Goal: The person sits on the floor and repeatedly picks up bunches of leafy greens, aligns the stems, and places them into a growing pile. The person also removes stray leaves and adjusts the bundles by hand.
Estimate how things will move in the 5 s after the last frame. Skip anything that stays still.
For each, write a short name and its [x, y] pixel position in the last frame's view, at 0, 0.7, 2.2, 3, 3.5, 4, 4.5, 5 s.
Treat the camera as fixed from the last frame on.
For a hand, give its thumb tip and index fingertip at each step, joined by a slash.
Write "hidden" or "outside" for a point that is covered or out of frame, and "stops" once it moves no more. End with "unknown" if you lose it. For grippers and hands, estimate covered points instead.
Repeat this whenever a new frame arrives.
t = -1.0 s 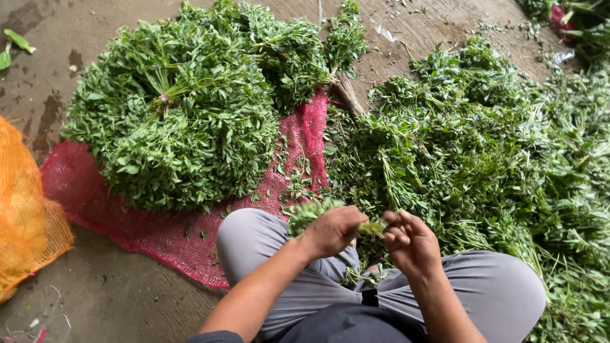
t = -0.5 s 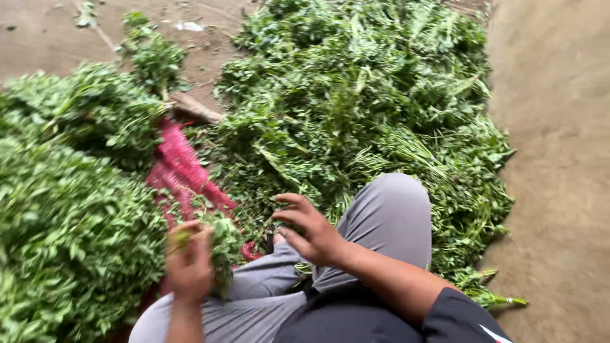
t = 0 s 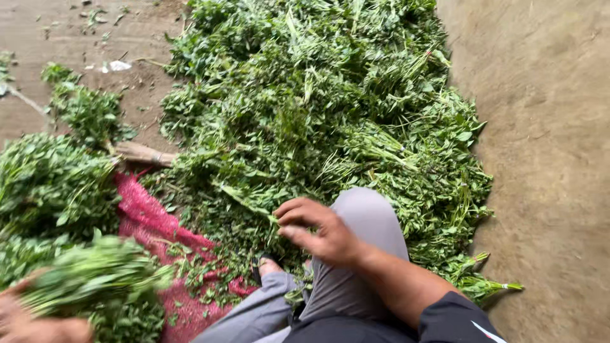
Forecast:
bunch of leafy greens with purple tie: [374, 148] [374, 150] [371, 129] [315, 134] [226, 225] [155, 254] [111, 268] [93, 302]
bunch of leafy greens: hidden hidden hidden hidden hidden [392, 106] [347, 127] [264, 201]
left hand: [46, 273]/[46, 273] [108, 290]/[105, 292] [210, 292]/[204, 282] [253, 264]/[241, 242] [206, 199]/[201, 180] [101, 247]/[110, 238] [29, 278]/[43, 264] [37, 302]/[40, 277]
right hand: [293, 224]/[287, 219] [393, 160]/[395, 146] [395, 150]/[397, 135] [360, 148]/[365, 145] [396, 147]/[398, 140] [435, 109]/[435, 118] [395, 114]/[400, 105] [280, 184]/[275, 175]

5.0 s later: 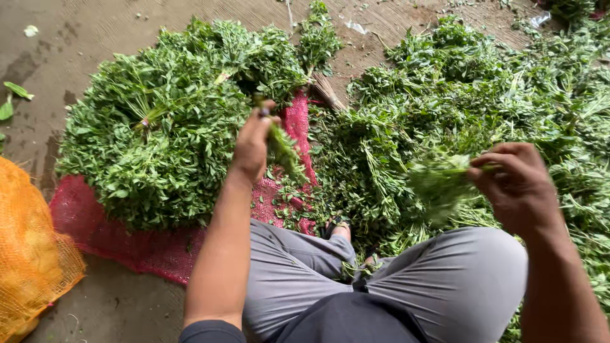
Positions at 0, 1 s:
bunch of leafy greens with purple tie: [281, 145] [344, 229]
bunch of leafy greens: [443, 179] [364, 235]
left hand: [264, 118]/[273, 107] [359, 198]/[359, 178]
right hand: [473, 175]/[473, 167] [370, 181]/[361, 177]

